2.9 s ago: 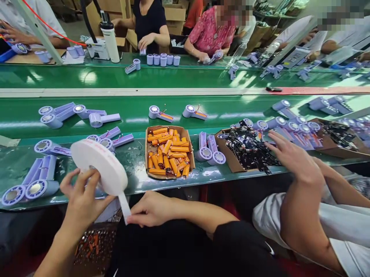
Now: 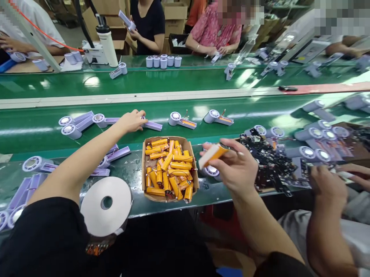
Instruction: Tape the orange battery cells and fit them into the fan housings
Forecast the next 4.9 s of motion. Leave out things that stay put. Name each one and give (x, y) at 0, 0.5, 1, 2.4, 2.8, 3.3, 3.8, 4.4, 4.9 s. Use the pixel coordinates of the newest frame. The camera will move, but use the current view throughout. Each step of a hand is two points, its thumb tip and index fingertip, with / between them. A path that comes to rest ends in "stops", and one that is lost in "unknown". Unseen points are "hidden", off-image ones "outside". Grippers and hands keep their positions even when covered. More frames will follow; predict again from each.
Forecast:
white tape roll: (106, 205) (106, 205) (106, 205) (106, 205) (106, 205) (106, 205) (108, 200) (109, 195) (119, 190)
purple fan housing: (149, 123) (153, 126) (153, 126) (171, 126) stops
orange battery cell: (213, 155) (161, 119) (157, 127) (177, 130) stops
orange battery cell: hidden hidden hidden (153, 210) (155, 213) (154, 204) (181, 200) (154, 215) (164, 200)
left hand: (141, 128)/(146, 123) (152, 124)/(152, 124) (157, 120)/(157, 120) (144, 210)/(155, 196) (150, 219)/(152, 202) (152, 209)/(149, 196) unknown
right hand: (206, 162)/(218, 144) (159, 123)/(158, 114) (157, 130)/(156, 126) (156, 216)/(149, 214) (170, 208)/(168, 207) (160, 235)/(160, 190) (182, 207)/(183, 189) (150, 215)/(148, 199) (159, 203)/(161, 189)

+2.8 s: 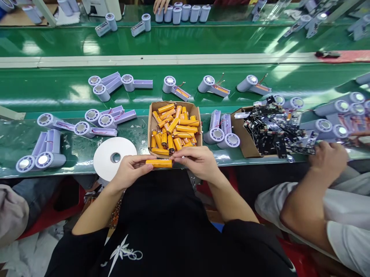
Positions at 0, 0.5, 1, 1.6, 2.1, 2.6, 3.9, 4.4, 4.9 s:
white tape roll: (114, 158) (114, 158) (116, 155) (117, 151) (126, 147) (122, 145) (131, 151) stops
purple fan housing: (136, 82) (136, 82) (136, 82) (136, 82) (136, 82) (136, 82) (175, 82) (179, 85) (176, 82)
orange battery cell: (159, 163) (181, 155) (202, 151) (155, 164) (175, 155) (189, 147) (242, 60) (184, 74) hidden
right hand: (173, 158)/(171, 158) (162, 176)/(164, 145) (184, 154)/(186, 144) (154, 164)/(152, 152) (163, 153)/(165, 143) (177, 152)/(185, 138) (220, 98)/(241, 73) (181, 87)/(177, 80) (180, 94)/(178, 91)

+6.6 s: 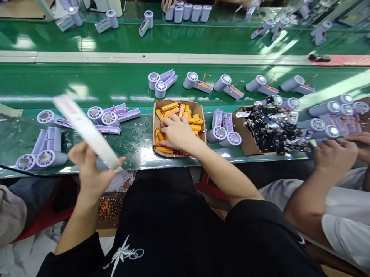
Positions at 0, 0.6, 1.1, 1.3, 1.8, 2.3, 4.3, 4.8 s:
white tape roll: (87, 132) (129, 139) (130, 133) (137, 137) (133, 155) (133, 155) (119, 159) (118, 145)
purple fan housing: (165, 86) (165, 86) (165, 86) (165, 86) (165, 86) (190, 91) (212, 91) (212, 91)
orange battery cell: hidden (167, 142) (169, 131) (176, 133) (222, 136) (226, 113) (222, 90) (222, 90)
left hand: (119, 159)/(105, 142) (122, 161)/(134, 144) (134, 157)/(137, 139) (154, 162)/(143, 144) (148, 125)/(149, 116) (183, 95)/(182, 97) (111, 177)/(117, 165) unknown
right hand: (158, 140)/(161, 133) (168, 138)/(160, 126) (170, 132)/(170, 118) (181, 131)/(188, 118) (246, 124)/(253, 111) (248, 93)/(263, 74) (170, 154)/(162, 153) (144, 181)/(145, 182)

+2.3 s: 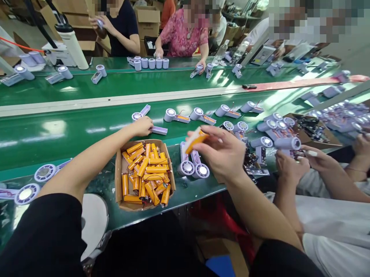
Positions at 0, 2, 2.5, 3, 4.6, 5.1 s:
white tape roll: (92, 227) (66, 240) (57, 230) (45, 216) (104, 191) (94, 211)
purple fan housing: (156, 129) (182, 120) stops
orange battery cell: (195, 141) (188, 119) stops
orange battery cell: hidden hidden hidden hidden (170, 256) (225, 186)
left hand: (150, 133)/(150, 134) (65, 258)/(73, 238) unknown
right hand: (189, 146)/(196, 130) (132, 216)/(125, 212) (107, 258)/(110, 258) (141, 171)/(137, 171) (148, 185)/(144, 165) (196, 157)/(191, 135)

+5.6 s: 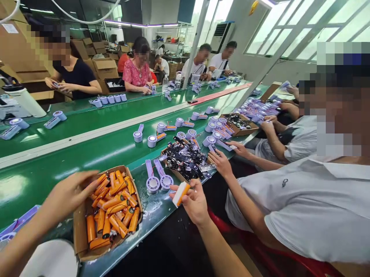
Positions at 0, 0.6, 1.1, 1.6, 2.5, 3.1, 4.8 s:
white tape roll: (52, 262) (52, 262) (52, 262) (52, 262) outside outside outside
purple fan housing: (138, 134) (129, 135) (109, 157) (118, 158) stops
orange battery cell: (181, 194) (161, 215) (119, 158) (108, 157) (126, 159) stops
left hand: (108, 171)/(109, 165) (130, 143)/(127, 142) (105, 162)/(101, 162) (110, 155)/(110, 155) outside/(48, 272) outside outside
right hand: (181, 196)/(189, 188) (160, 223)/(162, 206) (120, 163)/(121, 152) (112, 161)/(111, 154) (98, 187)/(96, 185) (72, 254)/(85, 222) (79, 257)/(82, 228)

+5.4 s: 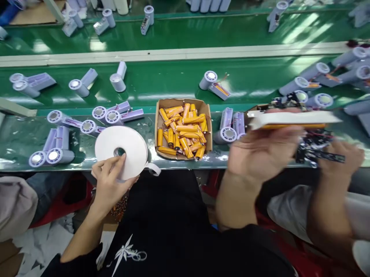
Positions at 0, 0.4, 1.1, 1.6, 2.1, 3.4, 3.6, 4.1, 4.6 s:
white tape roll: (121, 152) (133, 150) (133, 150) (133, 150) (133, 150) (128, 148) (125, 144) (95, 124) (106, 128)
purple fan housing: (110, 111) (110, 111) (122, 90) (168, 81) (171, 84) (184, 76) stops
orange battery cell: (292, 123) (238, 138) (258, 151) (214, 23) (174, 67) (194, 80) stops
left hand: (136, 171)/(129, 153) (123, 131)/(122, 125) (117, 103)/(118, 100) (160, 88)/(161, 89) (170, 82)/(170, 82) (124, 170)/(130, 153) (128, 166)/(128, 147) (120, 154)/(105, 131) (118, 153)/(106, 132)
right hand: (253, 125)/(254, 117) (227, 142)/(244, 130) (251, 157)/(262, 148) (200, 68)/(204, 46) (173, 90)/(172, 81) (168, 126)/(165, 125) (169, 127)/(165, 126) (143, 193)/(147, 195) (177, 145)/(168, 142)

